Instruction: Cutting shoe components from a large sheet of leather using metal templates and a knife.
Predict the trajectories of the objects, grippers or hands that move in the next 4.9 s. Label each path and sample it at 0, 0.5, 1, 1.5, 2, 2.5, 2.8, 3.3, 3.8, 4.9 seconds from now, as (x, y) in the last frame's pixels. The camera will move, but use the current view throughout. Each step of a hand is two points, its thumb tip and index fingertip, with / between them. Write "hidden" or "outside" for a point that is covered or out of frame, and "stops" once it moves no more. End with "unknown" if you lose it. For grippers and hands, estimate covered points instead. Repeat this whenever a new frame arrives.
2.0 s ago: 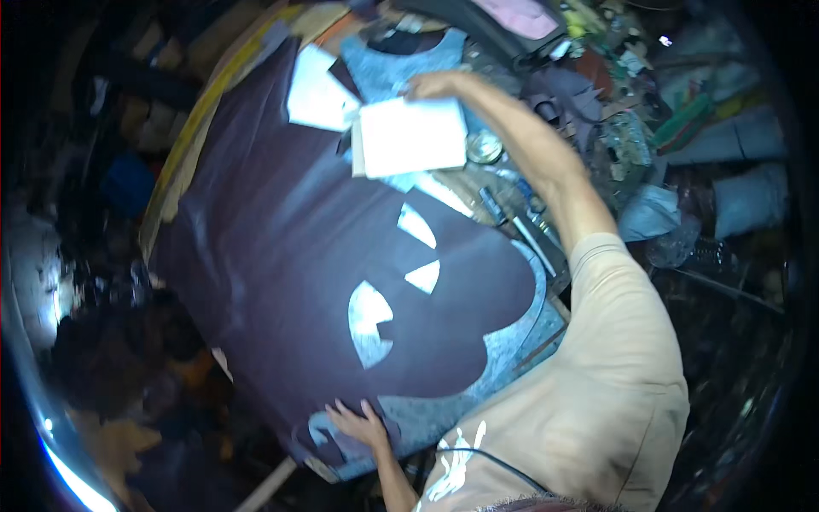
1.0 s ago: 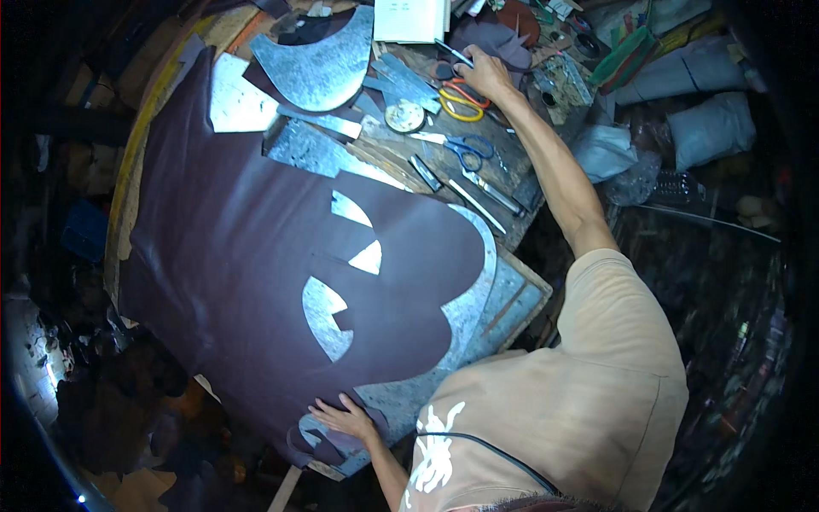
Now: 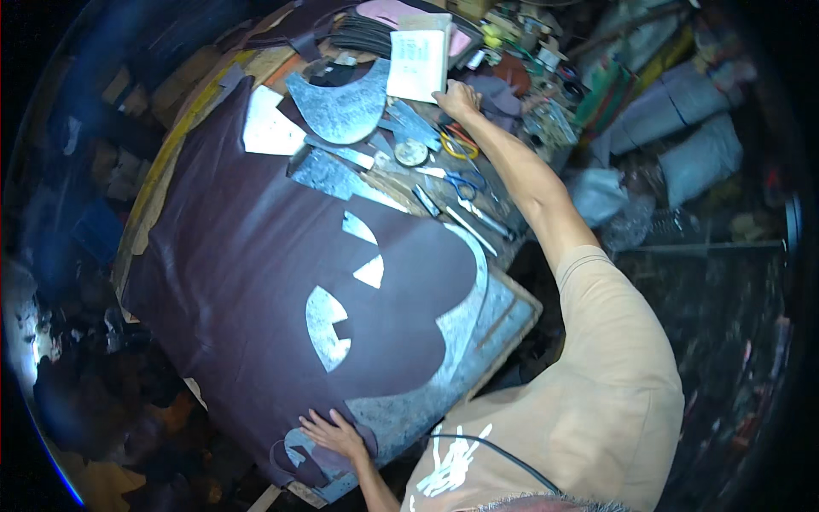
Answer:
white paper notebook: (418, 61) (405, 50) (413, 51) (422, 53) (433, 54) stops
curved brown leather cutout: (425, 262) (425, 262) (425, 262) (425, 262) (411, 256) (353, 374) (380, 331) (381, 331) (349, 357) (238, 437)
stack of curved brown leather cutouts: (392, 356) (392, 356) (392, 356) (392, 356) (392, 356) (386, 366) (401, 358) (389, 351) (355, 362) (252, 431)
left hand: (332, 411)/(311, 412) (327, 421)/(305, 423) (326, 411)/(303, 410) (331, 411)/(311, 409) (361, 381)/(331, 361) (318, 370)/(309, 356) (330, 336)/(318, 325) (362, 317)/(347, 314) (343, 370)/(311, 343) (219, 447)/(192, 432)
right hand: (432, 95)/(446, 88) (429, 64)/(435, 59) (470, 42)/(479, 52) (440, 237)/(447, 208) (412, 211)/(419, 185) (355, 300)/(337, 267) (410, 298)/(406, 274) (410, 316)/(405, 284) (392, 336)/(378, 306) (336, 402)/(317, 386)

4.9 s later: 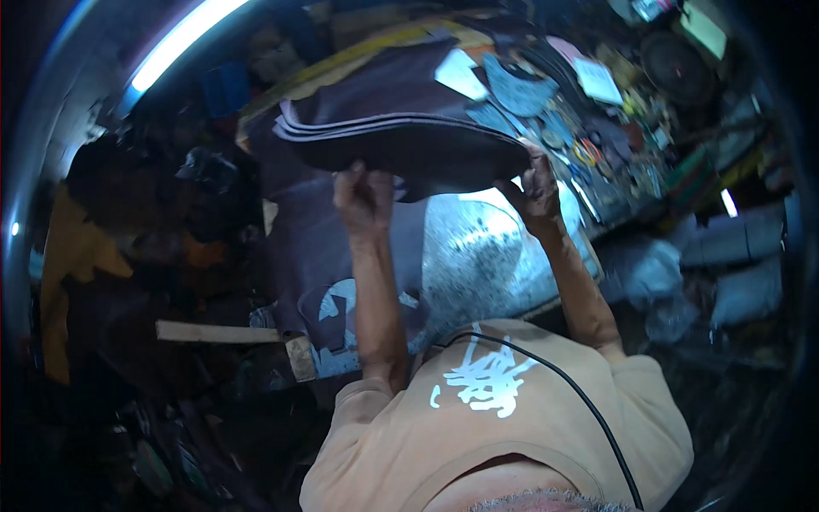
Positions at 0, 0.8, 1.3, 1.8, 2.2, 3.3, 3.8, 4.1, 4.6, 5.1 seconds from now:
curved brown leather cutout: (429, 138) (401, 193) (417, 202) (441, 236) (462, 260) (447, 266) (418, 270) (422, 275) stops
stack of curved brown leather cutouts: (429, 154) (410, 209) (417, 216) (441, 245) (462, 266) (453, 265) (421, 271) (425, 275) stops
white marking pen: (585, 201) (585, 201) (585, 201) (585, 201) (585, 201) (573, 196) (575, 195) (594, 166) (460, 174) (483, 190)
left hand: (366, 163)/(356, 138) (343, 189)/(323, 167) (360, 195)/(349, 172) (427, 209)/(424, 201) (451, 238)/(444, 225) (445, 234)/(424, 228) (472, 222)/(442, 205) (469, 224)/(442, 211) (475, 224)/(452, 214) (475, 222)/(454, 213)
right hand: (495, 180)/(510, 143) (467, 197)/(459, 192) (471, 200)/(446, 196) (481, 242)/(476, 236) (493, 271)/(496, 260) (572, 222)/(571, 220) (577, 210)/(579, 206) (600, 188)/(597, 180) (470, 197)/(470, 198) (473, 207)/(469, 210)

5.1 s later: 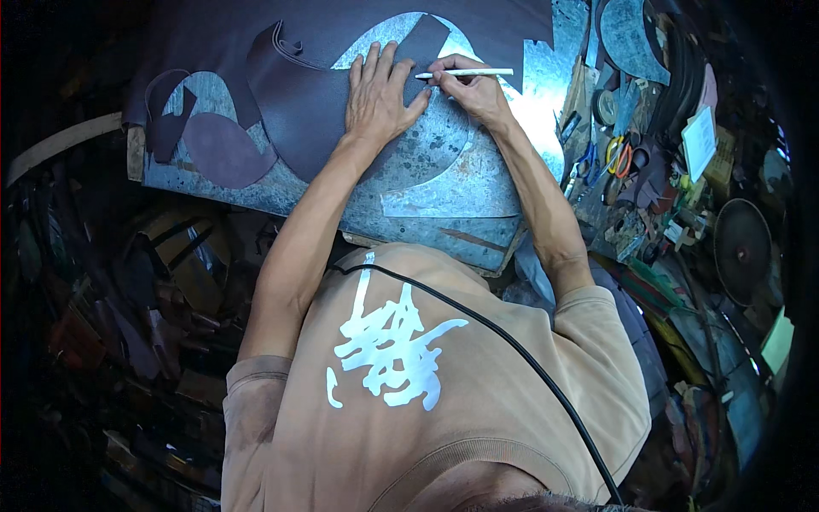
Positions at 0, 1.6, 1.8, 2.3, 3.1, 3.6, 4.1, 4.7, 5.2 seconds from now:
curved brown leather cutout: (311, 115) (310, 113) (310, 112) (309, 111) (347, 130) (343, 119) (389, 101) (474, 79) (570, 110)
stack of curved brown leather cutouts: (311, 120) (309, 118) (310, 117) (309, 116) (344, 135) (338, 124) (381, 106) (469, 84) (566, 114)
white marking pen: (467, 73) (467, 64) (469, 67) (462, 69) (437, 177) (404, 136) (444, 181) (555, 146) (645, 183)
left hand: (424, 92)/(410, 61) (409, 88)/(413, 56) (420, 90)/(419, 54) (400, 83)/(408, 46) (356, 88)/(360, 51) (356, 87)/(381, 52) (376, 42)/(424, 15) (463, 23)/outside (569, 63)/(550, 33)
right hand: (438, 76)/(431, 73) (435, 68)/(431, 70) (437, 75)/(435, 77) (430, 74)/(426, 75) (414, 185)/(411, 176) (386, 138)/(390, 136) (399, 162)/(420, 128) (493, 130)/(482, 105) (600, 165)/(586, 150)

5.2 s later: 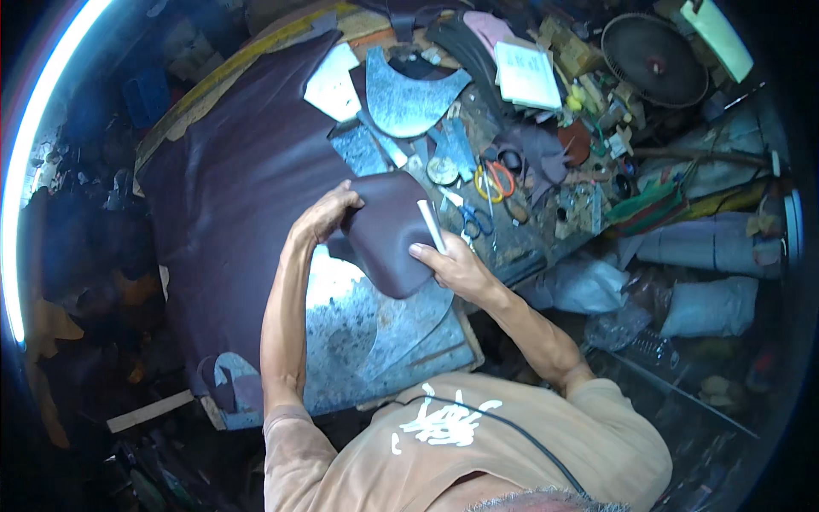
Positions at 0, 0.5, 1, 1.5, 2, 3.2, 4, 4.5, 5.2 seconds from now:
curved brown leather cutout: (388, 230) (464, 60) (398, 10) hidden hidden hidden hidden hidden hidden
stack of curved brown leather cutouts: (388, 236) (462, 62) (398, 11) hidden hidden hidden hidden hidden hidden
white marking pen: (433, 227) (503, 39) (468, 45) (446, 49) (463, 104) hidden (506, 213) stops
curved metal template: (409, 102) (409, 102) (409, 102) (409, 102) (406, 105) (390, 301) (262, 285) stops
metal-handled cutting knife: (476, 260) (476, 260) (476, 260) (476, 260) (476, 260) (476, 260) (476, 260) (486, 230) (280, 366)
left hand: (362, 203)/(353, 187) (391, 189)/(370, 171) (397, 205)/(369, 185) (398, 195)/(372, 174) (397, 192)/(372, 172) (381, 348)/(393, 327) (294, 388)/(284, 378) (344, 410)/(319, 378) (289, 361)/(277, 353)
right hand: (414, 249)/(410, 245) (477, 48)/(486, 57) outside (447, 59)/(448, 59) (446, 96)/(448, 100) (488, 208)/(474, 207) (321, 290)/(323, 295) (481, 239)/(489, 229) (290, 364)/(281, 355)

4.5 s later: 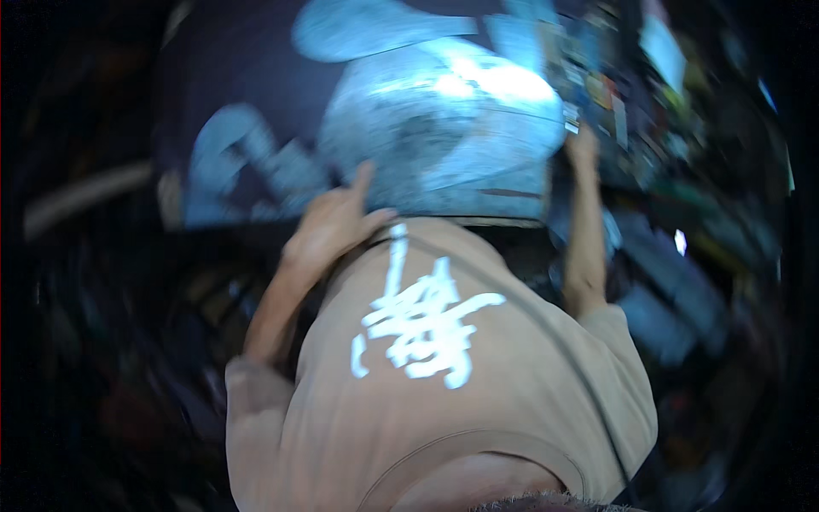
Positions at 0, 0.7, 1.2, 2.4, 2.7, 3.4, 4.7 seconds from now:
metal-handled cutting knife: (571, 119) (314, 136) (315, 137) (304, 93) (327, 75) (330, 72) (341, 72)
ragged brown leather scrap: hidden (356, 190) hidden (332, 213) (344, 316) (229, 275) hidden
left hand: (392, 217)/(364, 167) (312, 141)/(298, 128) unknown
right hand: (566, 122)/(572, 121) (326, 139)/(314, 126) (326, 139)/(315, 129) (297, 105)/(309, 86) (320, 85)/(326, 73) (323, 81)/(333, 57) (336, 83)/(341, 65)

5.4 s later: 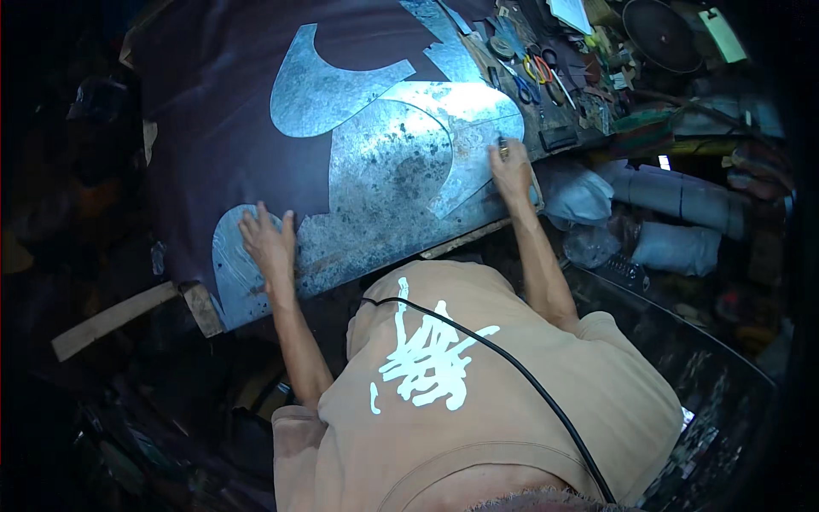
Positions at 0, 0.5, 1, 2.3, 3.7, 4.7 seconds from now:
curved metal template: (317, 96) (330, 85) (317, 81) hidden hidden (285, 162)
curved metal template: (484, 134) (477, 131) (483, 140) (553, 423) (568, 464) hidden
metal-handled cutting knife: (503, 148) (526, 123) (529, 144) (495, 422) (532, 464) (447, 331)
left hand: (287, 214)/(260, 204) (330, 105)/(281, 94) (372, 112)/(357, 75) (426, 204)/(431, 160) (422, 162)/(421, 129) (452, 231)/(443, 185)
right hand: (492, 145)/(501, 141) (512, 121)/(513, 119) (514, 126)/(514, 123) (512, 423)/(511, 424) (542, 465)/(541, 465) (449, 309)/(444, 303)

